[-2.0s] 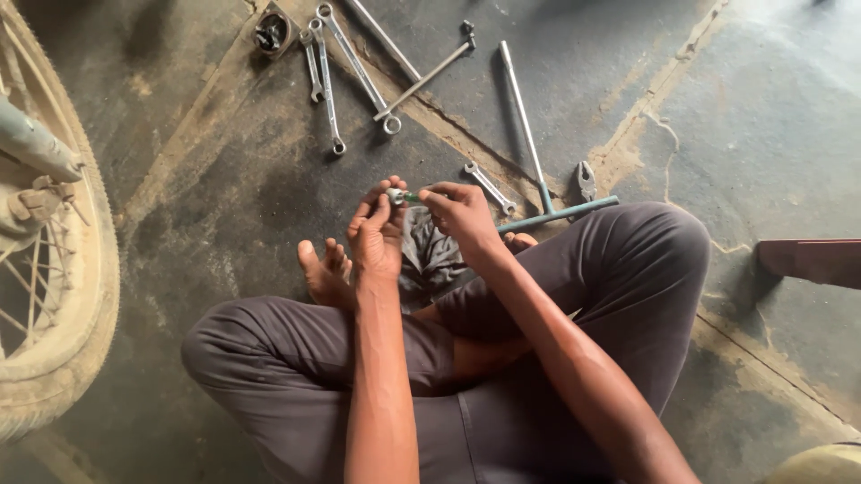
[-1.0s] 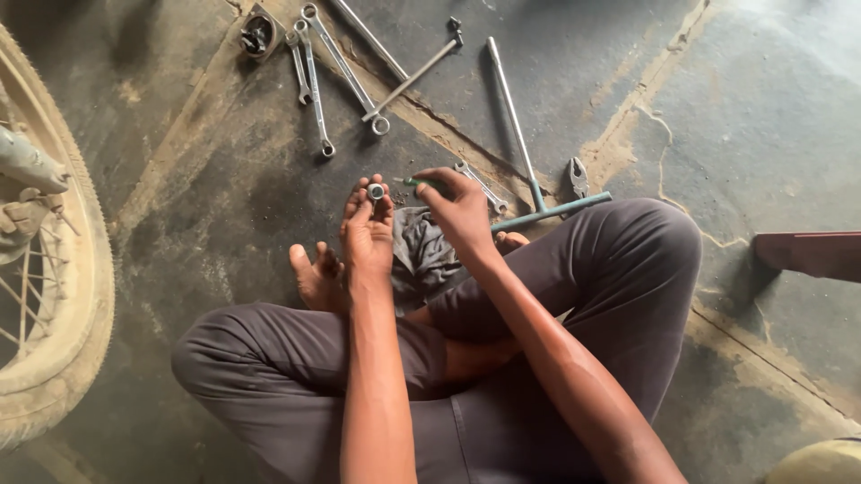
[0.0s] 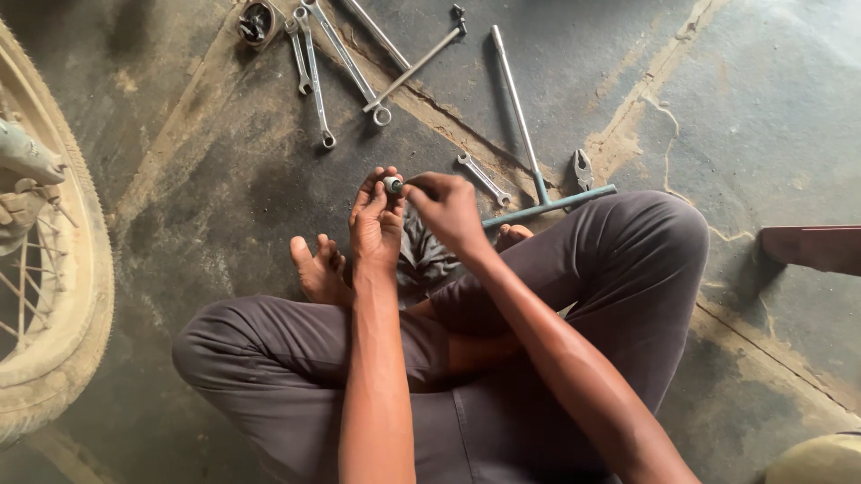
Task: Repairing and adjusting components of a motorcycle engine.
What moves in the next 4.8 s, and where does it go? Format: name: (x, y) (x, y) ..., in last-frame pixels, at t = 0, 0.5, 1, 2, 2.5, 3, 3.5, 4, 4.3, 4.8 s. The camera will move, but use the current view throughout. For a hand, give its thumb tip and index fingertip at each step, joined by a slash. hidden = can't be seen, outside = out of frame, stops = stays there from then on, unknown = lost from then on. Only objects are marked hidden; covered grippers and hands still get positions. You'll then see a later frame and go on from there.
small silver cylindrical metal part: (393, 186) (391, 190) (393, 185) (397, 183) (399, 185) (345, 182) (359, 179) (359, 182) (372, 180) (376, 180)
small green-handled screwdriver: (406, 190) (402, 192) (413, 189) (410, 184) (414, 184) (429, 164) (428, 163) (394, 183) (388, 183) (386, 187)
left hand: (381, 187)/(379, 171) (380, 180)/(380, 187) (382, 185)/(377, 170) (386, 184)/(380, 173) (391, 188)/(383, 175) (346, 181)/(338, 171) (363, 180)/(356, 170) (351, 189)/(345, 167) (360, 185)/(354, 166) (362, 181)/(358, 166)
right hand: (411, 187)/(407, 179) (406, 200)/(402, 184) (423, 181)/(423, 190) (417, 177)/(413, 185) (423, 174)/(423, 185) (441, 158)/(438, 170) (441, 160)/(437, 172) (400, 192)/(392, 173) (395, 196)/(385, 172) (389, 197)/(381, 177)

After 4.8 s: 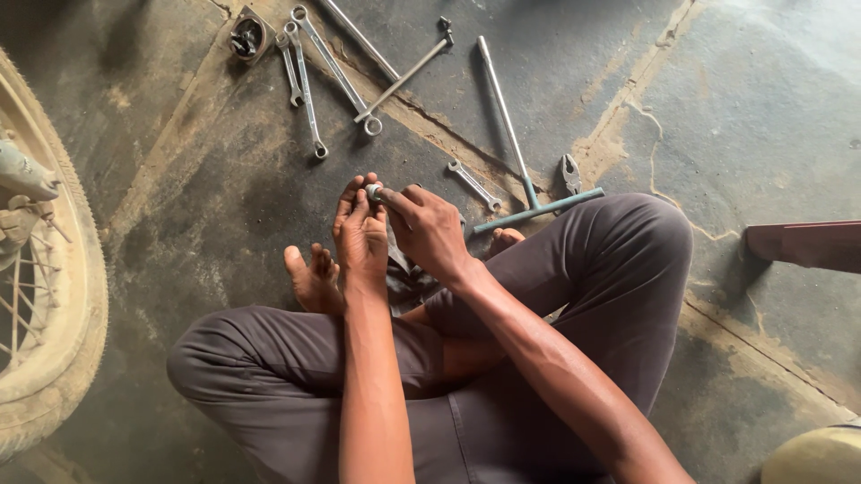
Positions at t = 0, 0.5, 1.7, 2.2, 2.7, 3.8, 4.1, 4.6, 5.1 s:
small green-handled screwdriver: (385, 199) (391, 200) (402, 195) (398, 195) (401, 193) (407, 177) (397, 193) stops
left hand: (360, 193)/(357, 179) (366, 196)/(357, 179) (375, 193)/(370, 181) (375, 194)/(369, 184) (377, 194)/(370, 184) (366, 198)/(362, 177) (370, 198)/(368, 178) stops
right hand: (388, 209)/(380, 190) (398, 193)/(387, 214) (413, 184)/(408, 195) (406, 186)/(405, 193) (409, 186)/(407, 189) (422, 173)/(415, 175) (402, 193)/(399, 183) (399, 202)/(394, 189) (394, 202)/(394, 193)

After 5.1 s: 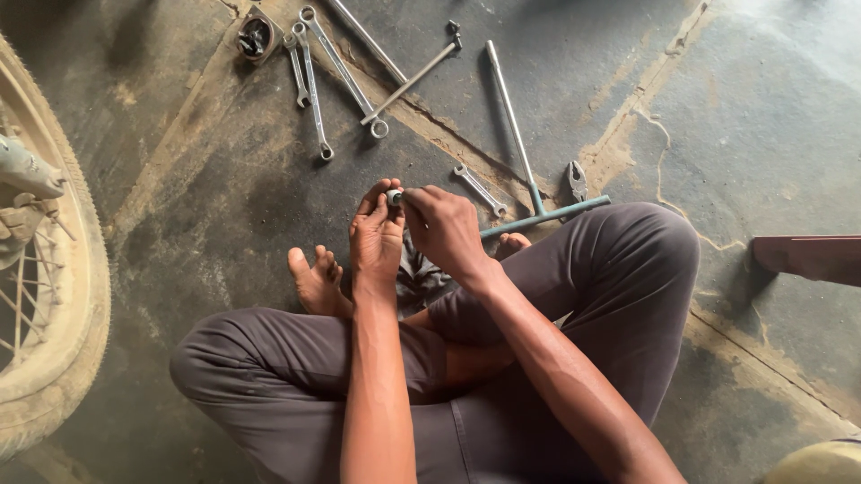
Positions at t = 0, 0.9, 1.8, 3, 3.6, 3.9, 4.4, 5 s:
left hand: (382, 197)/(384, 183) (378, 197)/(380, 182) (380, 194)/(380, 182) (382, 191)/(383, 196) (385, 194)/(384, 194) (373, 198)/(365, 178) (377, 199)/(372, 177) (376, 195)/(383, 186)
right hand: (405, 204)/(405, 195) (405, 205)/(403, 193) (413, 203)/(402, 190) (410, 210)/(401, 198) (413, 199)/(410, 204) (423, 188)/(419, 204) (410, 200)/(409, 191) (401, 211)/(395, 199)

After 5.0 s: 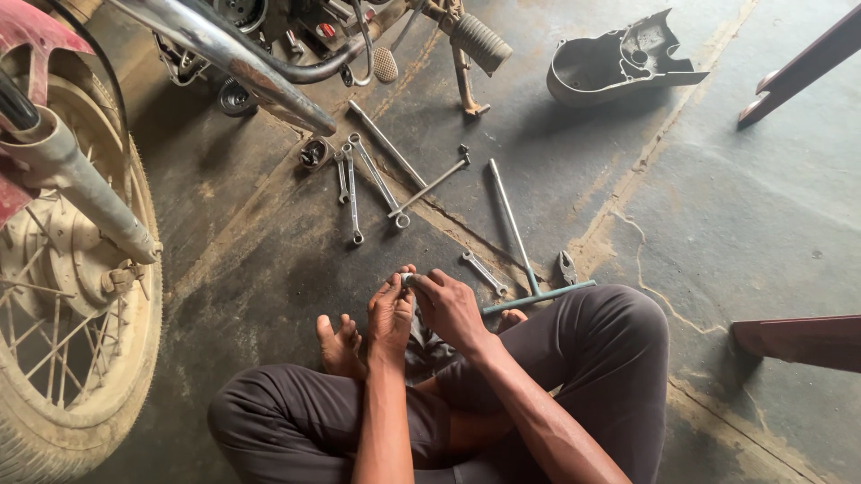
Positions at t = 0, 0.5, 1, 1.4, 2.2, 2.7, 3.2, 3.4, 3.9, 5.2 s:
left hand: (395, 277)/(402, 269) (395, 275)/(401, 270) (395, 278)/(391, 260) (401, 274)/(401, 275) (403, 279)/(394, 259) (388, 275)/(386, 260) (395, 273)/(394, 261) (395, 273)/(393, 262) (391, 273)/(390, 257) (404, 274)/(403, 262)
right hand: (415, 289)/(411, 278) (416, 287)/(415, 279) (425, 273)/(421, 289) (420, 287)/(421, 279) (434, 272)/(426, 286) (424, 271)/(427, 271) (413, 283)/(415, 275) (415, 279)/(415, 274) (423, 275)/(422, 269) (432, 268)/(429, 278)

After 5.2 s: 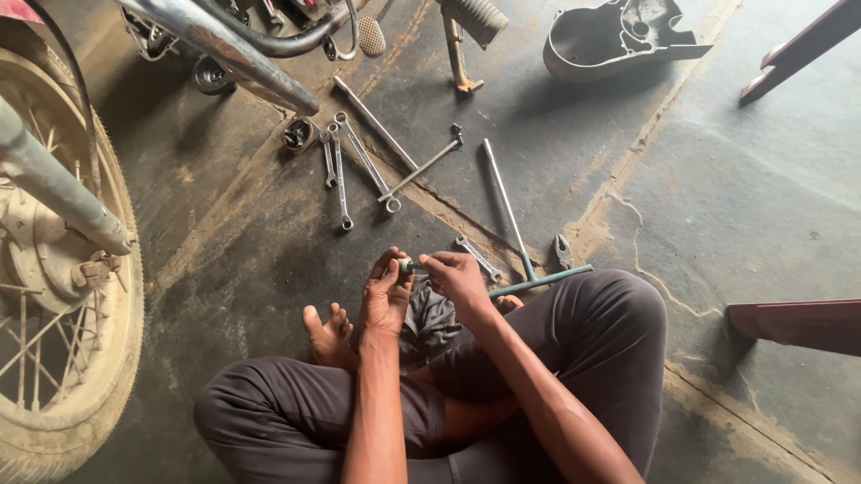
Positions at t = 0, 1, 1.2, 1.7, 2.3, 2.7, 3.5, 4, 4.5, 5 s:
small silver cylindrical metal part: (405, 265) (401, 273) (400, 273) (404, 268) (406, 263) (400, 273) (424, 285) (429, 286) stops
small green-handled screwdriver: (418, 266) hidden hidden (418, 270) (421, 267) (430, 274) (446, 284) (441, 286) (436, 288) (434, 287)
left hand: (394, 264)/(392, 252) (394, 260)/(392, 269) (394, 262)/(393, 270) (393, 268)/(390, 260) (397, 268)/(392, 254) (391, 256)/(395, 268) (421, 290)/(420, 275) (420, 276)/(431, 294) (421, 284)/(424, 278) (424, 286)/(425, 277)
right hand: (423, 258)/(420, 268) (412, 281)/(405, 271) (416, 286)/(406, 271) (425, 263)/(423, 277) (427, 261)/(420, 265) (409, 287)/(401, 276) (458, 273)/(454, 279) (434, 301)/(418, 292) (442, 284)/(436, 285) (439, 286)/(438, 282)

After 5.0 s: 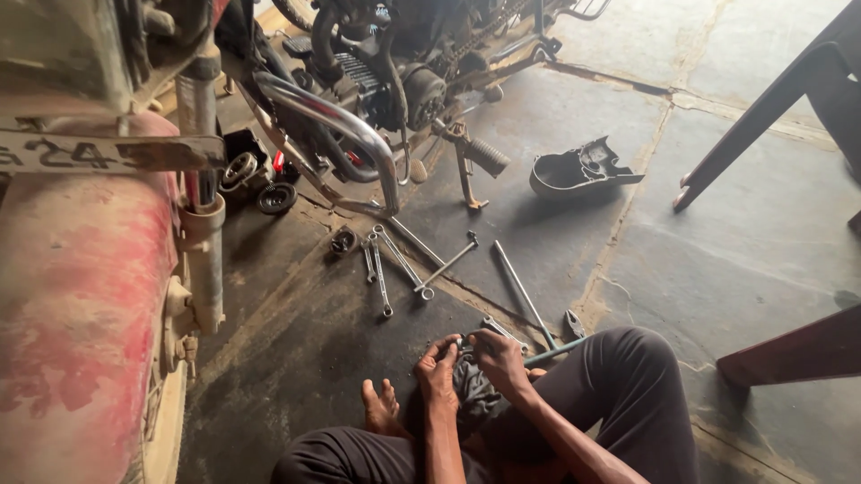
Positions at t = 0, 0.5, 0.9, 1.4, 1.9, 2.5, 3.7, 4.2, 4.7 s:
left hand: (455, 345)/(455, 337) (454, 343)/(453, 334) (454, 342)/(453, 332) (455, 341)/(453, 331) (454, 341)/(452, 333) (442, 336)/(445, 337) (452, 333)/(453, 328) (442, 332)/(451, 349) (448, 337)/(454, 337)

